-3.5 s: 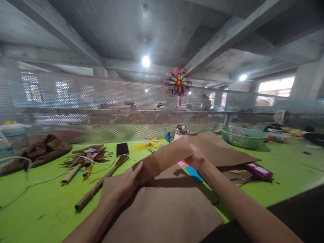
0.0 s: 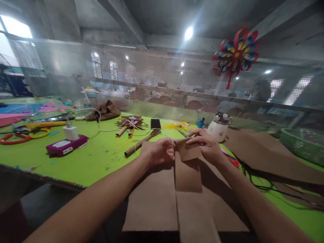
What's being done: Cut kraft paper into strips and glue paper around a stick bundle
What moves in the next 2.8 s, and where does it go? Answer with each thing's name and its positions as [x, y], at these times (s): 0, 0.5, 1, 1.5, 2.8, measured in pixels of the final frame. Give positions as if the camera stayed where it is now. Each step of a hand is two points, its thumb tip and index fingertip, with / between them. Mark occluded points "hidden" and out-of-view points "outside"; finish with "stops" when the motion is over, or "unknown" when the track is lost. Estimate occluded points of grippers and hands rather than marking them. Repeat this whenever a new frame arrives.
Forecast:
brown kraft paper strip: [189, 182] [188, 180] [185, 182] [183, 181] [184, 169]
left hand: [179, 145]/[187, 145] [185, 142]/[185, 139] [186, 141]/[183, 141] [185, 141]/[185, 139] [176, 135]/[175, 135]
right hand: [190, 145]/[187, 145] [189, 146]/[185, 146] [189, 141]/[188, 137] [188, 141]/[187, 139] [184, 146]/[186, 152]

